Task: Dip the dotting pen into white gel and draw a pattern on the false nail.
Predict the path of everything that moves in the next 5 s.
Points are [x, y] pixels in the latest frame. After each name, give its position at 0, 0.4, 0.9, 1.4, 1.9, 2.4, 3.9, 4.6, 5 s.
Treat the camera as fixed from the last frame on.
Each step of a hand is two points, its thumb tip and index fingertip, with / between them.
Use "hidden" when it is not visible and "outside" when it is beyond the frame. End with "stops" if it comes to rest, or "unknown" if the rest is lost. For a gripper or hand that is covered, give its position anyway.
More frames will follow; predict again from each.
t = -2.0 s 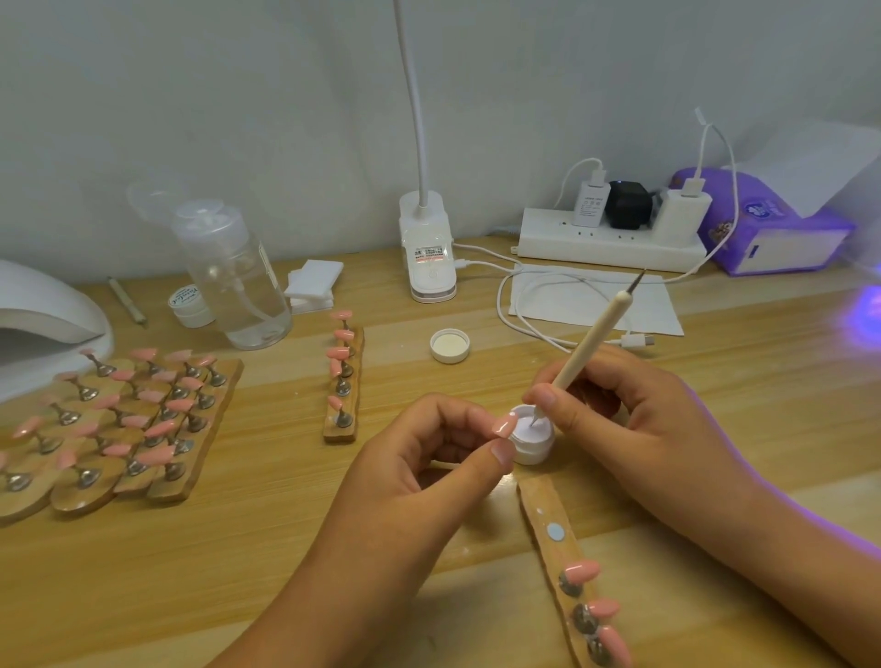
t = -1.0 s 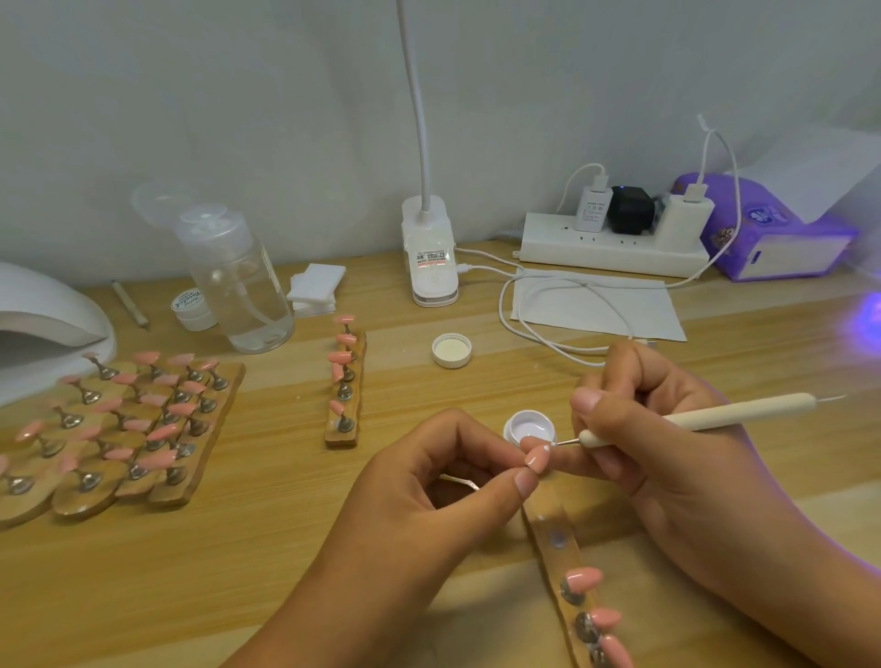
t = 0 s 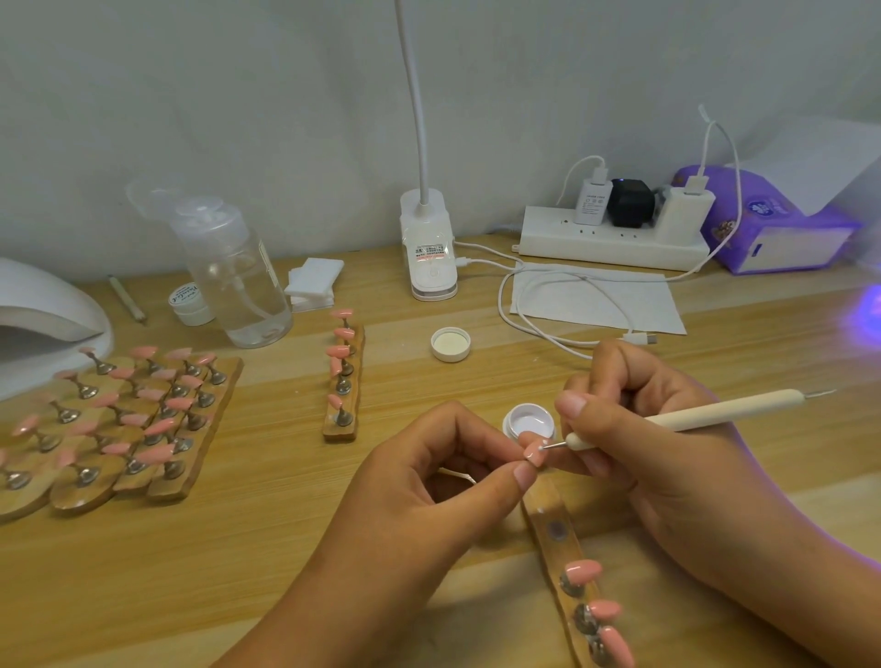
cream double-ended dotting pen: [686, 419] [685, 421] [684, 419] [683, 421] [662, 318] [586, 350] [678, 415] stops
pink false nail on metal stand: [534, 453] [535, 453] [534, 452] [534, 453] [524, 440] [514, 432] [533, 451] stops
left hand: [545, 490]/[532, 474] [544, 489]/[531, 474] [543, 487]/[529, 474] [538, 485]/[527, 474] [533, 468]/[523, 459] [521, 461]/[518, 447] [545, 485]/[529, 477] stops
right hand: [562, 409]/[611, 432] [560, 412]/[609, 436] [567, 412]/[611, 431] [565, 413]/[608, 434] [589, 347]/[562, 347] [534, 394]/[522, 398] [563, 416]/[613, 432] stops

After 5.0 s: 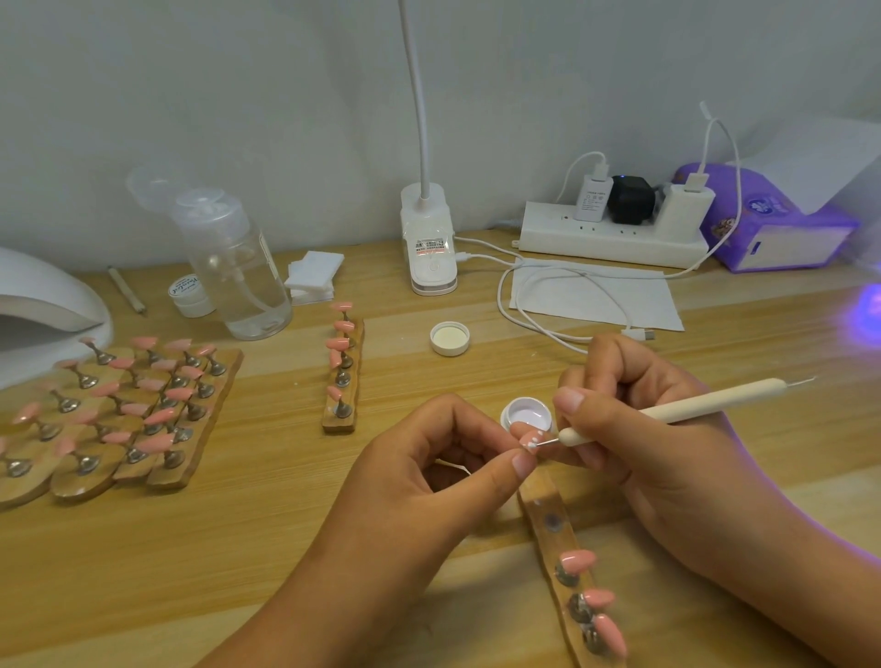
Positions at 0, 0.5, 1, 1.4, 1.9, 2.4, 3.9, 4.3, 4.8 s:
cream double-ended dotting pen: [673, 412] [679, 409] [692, 383] [717, 347] [642, 315] [577, 337] [687, 397] [673, 401] [668, 404]
pink false nail on metal stand: [530, 442] [531, 442] [539, 445] [568, 491] [572, 515] stops
pink false nail on metal stand: [574, 563] [574, 563] [574, 563] [574, 563] [574, 563] [578, 562] [531, 454] stops
left hand: [537, 477]/[522, 469] [542, 472]/[526, 465] [549, 486]/[531, 465] [591, 524]/[573, 503] [559, 558]/[567, 532] [611, 598]/[576, 546] [544, 485]/[524, 467] stops
right hand: [560, 406]/[605, 428] [567, 403]/[614, 423] [591, 371]/[641, 399] [634, 297]/[669, 339] [585, 336]/[563, 315] [536, 379]/[532, 385] [587, 374]/[617, 407] [555, 395]/[609, 417] [543, 397]/[602, 420]

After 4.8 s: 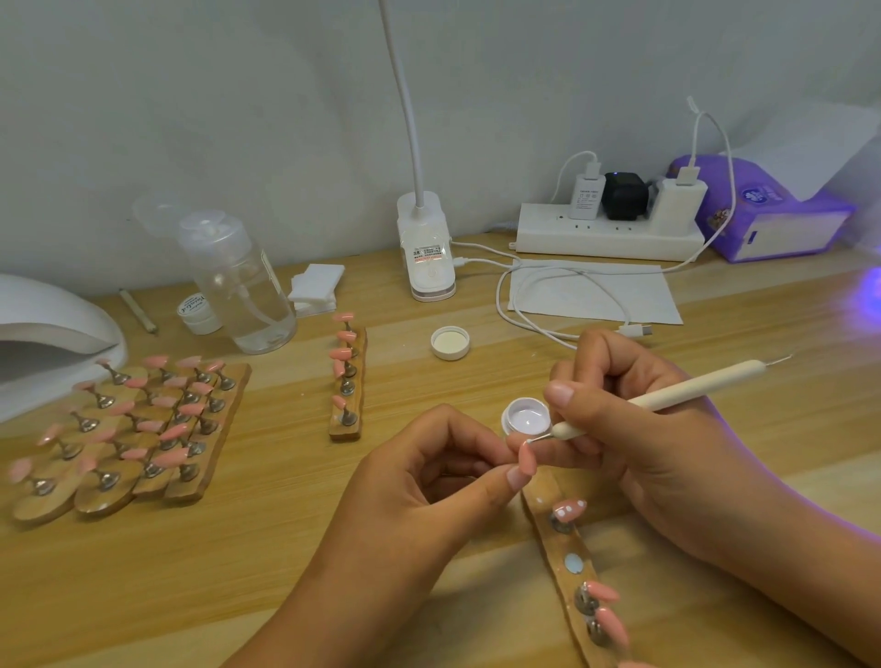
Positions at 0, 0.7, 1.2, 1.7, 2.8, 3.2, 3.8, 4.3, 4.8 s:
cream double-ended dotting pen: [658, 399] [658, 401] [657, 402] [657, 401] [574, 335] [567, 344] [699, 395] [664, 396] [660, 401]
pink false nail on metal stand: [527, 460] [525, 459] [527, 459] [527, 458] [515, 436] [510, 434] [523, 441] stops
left hand: [541, 481]/[522, 470] [542, 486]/[520, 471] [539, 485]/[517, 472] [540, 484]/[518, 471] [523, 471]/[525, 454] [521, 468]/[522, 448] [527, 471]/[529, 460] stops
right hand: [537, 398]/[595, 418] [535, 401]/[593, 418] [531, 406]/[588, 418] [535, 404]/[588, 417] [523, 379]/[531, 388] [524, 382]/[524, 393] [588, 376]/[614, 384] [556, 389]/[610, 412] [541, 402]/[605, 417]

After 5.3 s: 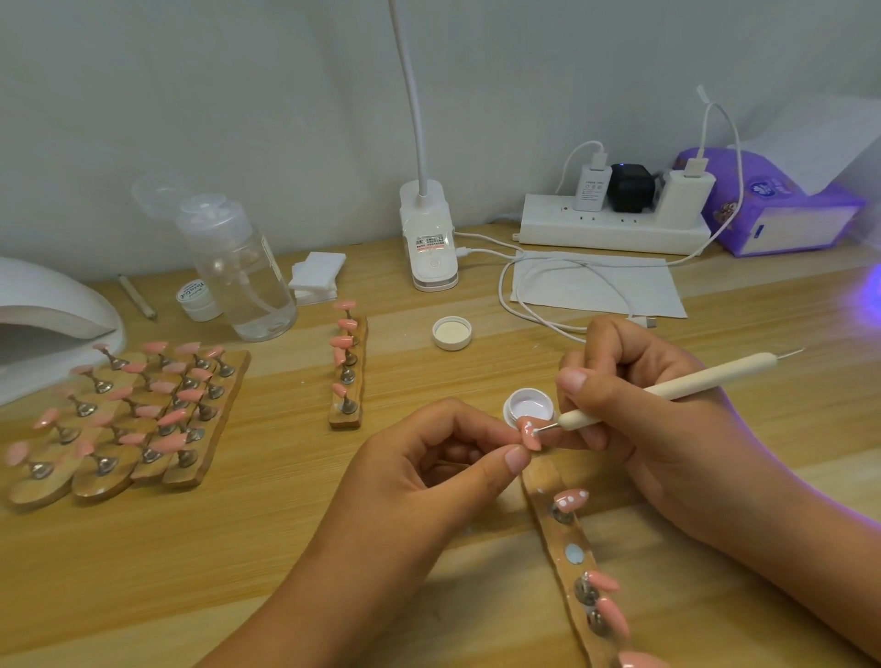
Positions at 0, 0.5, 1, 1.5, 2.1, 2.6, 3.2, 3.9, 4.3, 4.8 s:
cream double-ended dotting pen: [668, 390] [665, 391] [664, 393] [665, 392] [628, 292] [596, 334] [650, 315] [675, 395] [671, 401] [669, 400]
pink false nail on metal stand: [530, 435] [529, 435] [529, 436] [529, 436] [523, 431] [509, 416] [508, 415] [521, 424] stops
left hand: [534, 468]/[531, 455] [537, 467]/[528, 454] [533, 466]/[532, 455] [529, 467]/[532, 455] [527, 461]/[533, 443] [514, 444]/[520, 429] [522, 446]/[522, 427] [524, 459]/[523, 449] stops
right hand: [548, 391]/[613, 406] [546, 396]/[609, 408] [561, 387]/[607, 408] [563, 386]/[606, 405] [575, 336]/[562, 327] [544, 356]/[544, 365] [566, 336]/[577, 337] [571, 383]/[607, 403] [569, 390]/[603, 409] [556, 395]/[600, 411]

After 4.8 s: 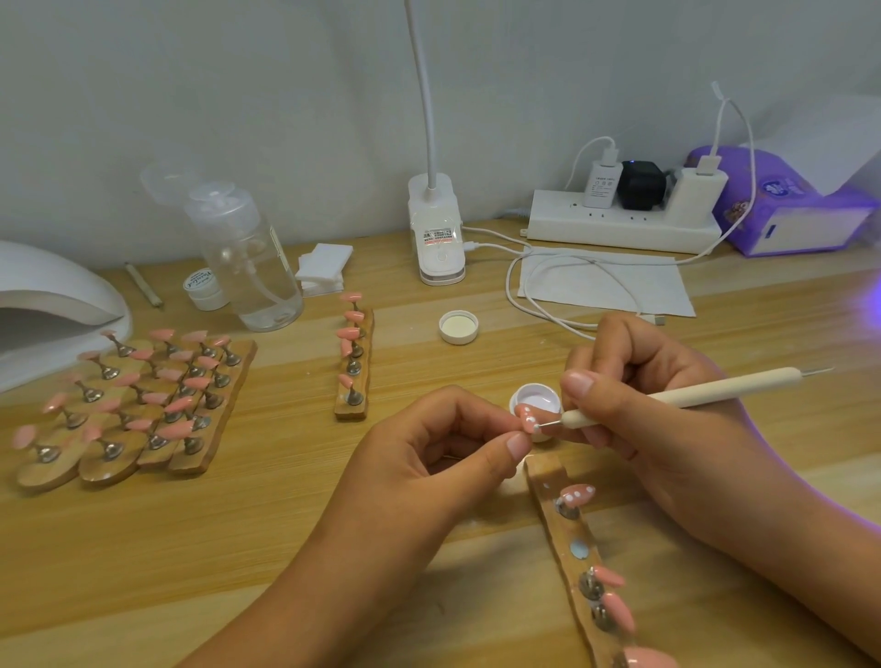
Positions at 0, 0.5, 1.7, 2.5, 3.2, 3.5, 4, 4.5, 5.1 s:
cream double-ended dotting pen: [681, 397] [683, 396] [705, 360] [713, 344] [643, 311] [620, 324] [593, 346] [650, 320] [698, 372]
pink false nail on metal stand: [527, 420] [528, 421] [508, 417] [588, 532] stops
pink false nail on metal stand: [604, 577] [604, 577] [604, 577] [604, 577] [608, 577] [603, 578] [598, 564] [519, 426] [541, 424]
left hand: [535, 452]/[533, 448] [536, 453]/[534, 449] [526, 458]/[517, 432] [611, 560]/[581, 549] [600, 579]/[607, 576] [592, 580]/[600, 580] [606, 596]/[605, 587] [536, 464]/[544, 465] [539, 463]/[545, 435]
right hand: [567, 389]/[610, 406] [569, 388]/[614, 405] [590, 339]/[644, 368] [621, 305]/[656, 343] [579, 329]/[564, 339] [568, 341]/[557, 357] [544, 371]/[538, 379] [573, 334]/[571, 344] [576, 354]/[597, 363]

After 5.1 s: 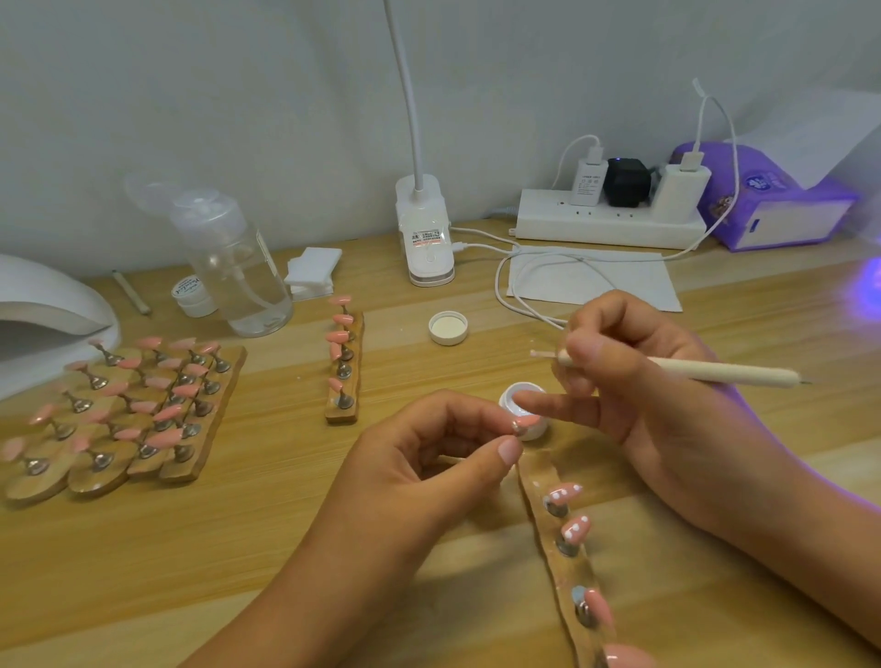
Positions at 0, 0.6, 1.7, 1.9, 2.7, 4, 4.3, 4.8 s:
cream double-ended dotting pen: [677, 368] [673, 377] [671, 375] [669, 378] [667, 378] [646, 313] [599, 338] [608, 338]
pink false nail on metal stand: [526, 423] [538, 442] [539, 448] [539, 450] [540, 451] [530, 428] stops
left hand: [525, 461]/[531, 434] [537, 475]/[532, 454] [537, 476]/[541, 451] [538, 475]/[541, 450] [537, 473]/[542, 452] [530, 464]/[535, 440] [526, 462]/[532, 444] [535, 460]/[532, 445]
right hand: [559, 353]/[580, 361] [549, 369]/[608, 397] [551, 377]/[606, 396] [541, 389]/[601, 399] [555, 387]/[599, 404] [568, 325]/[554, 347] [530, 359]/[532, 387] [538, 349]/[535, 376]

